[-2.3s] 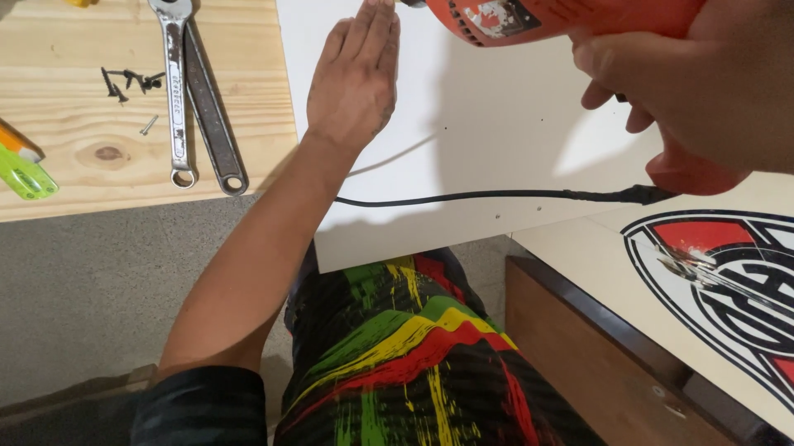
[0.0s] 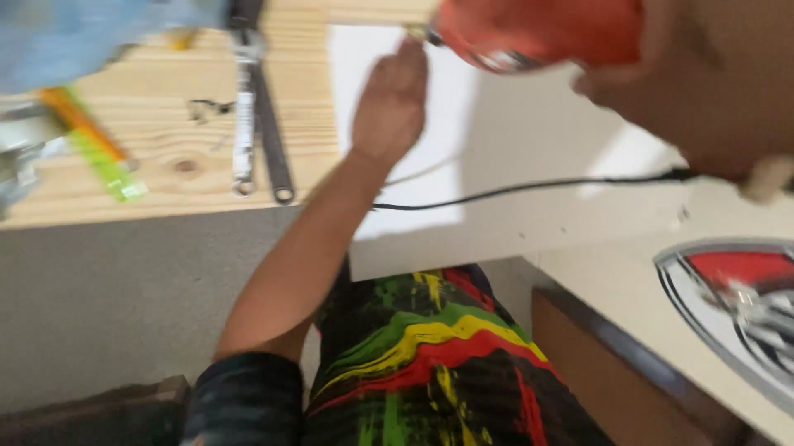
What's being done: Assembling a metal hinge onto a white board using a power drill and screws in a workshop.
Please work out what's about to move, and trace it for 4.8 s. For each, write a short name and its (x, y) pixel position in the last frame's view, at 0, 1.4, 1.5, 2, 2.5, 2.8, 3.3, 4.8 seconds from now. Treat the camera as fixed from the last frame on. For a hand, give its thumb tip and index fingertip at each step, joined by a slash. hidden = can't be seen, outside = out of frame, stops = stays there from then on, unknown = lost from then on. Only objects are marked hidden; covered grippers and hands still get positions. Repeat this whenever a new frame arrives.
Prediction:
red power drill: (552, 31) (519, 162) (522, 164) (533, 172) stops
yellow tape measure: (181, 40) (218, 71) (272, 144) (425, 225) (466, 214) (467, 194) hidden (467, 182)
green plastic ruler: (97, 149) (97, 149) (97, 149) (97, 149) (97, 149) (97, 149) (93, 135) (384, 66)
left hand: (411, 90)/(421, 48) (236, 72)/(214, 76) (299, 142)/(285, 135) (432, 219)/(420, 186) (439, 201)/(427, 199) (189, 169)/(172, 152) (133, 185)/(103, 188) (381, 114)/(375, 79)
right hand: (581, 82)/(641, 36) (561, 201)/(548, 186) (556, 201)/(554, 184) (480, 251)/(525, 189) (441, 228)/(440, 170) (448, 203)/(446, 178) (448, 187)/(449, 173) (415, 97)/(406, 89)

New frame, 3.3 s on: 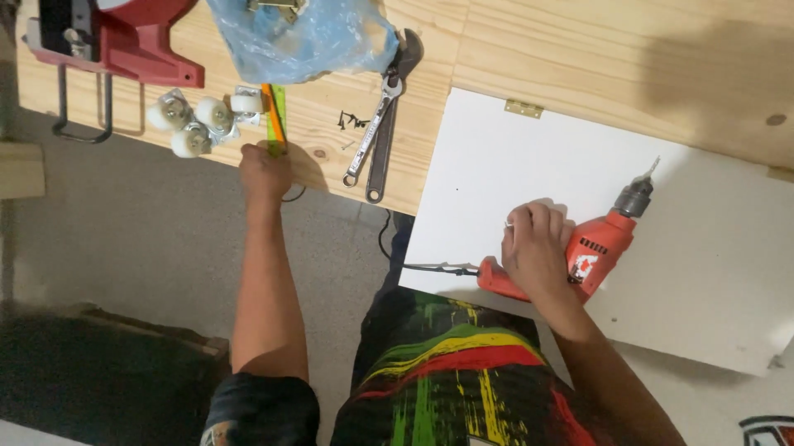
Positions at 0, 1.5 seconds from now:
green plastic ruler: (277, 121) (482, 126)
left hand: (282, 162)/(264, 158) (471, 161)/(475, 134)
right hand: (509, 236)/(513, 224) (502, 154)/(497, 145)

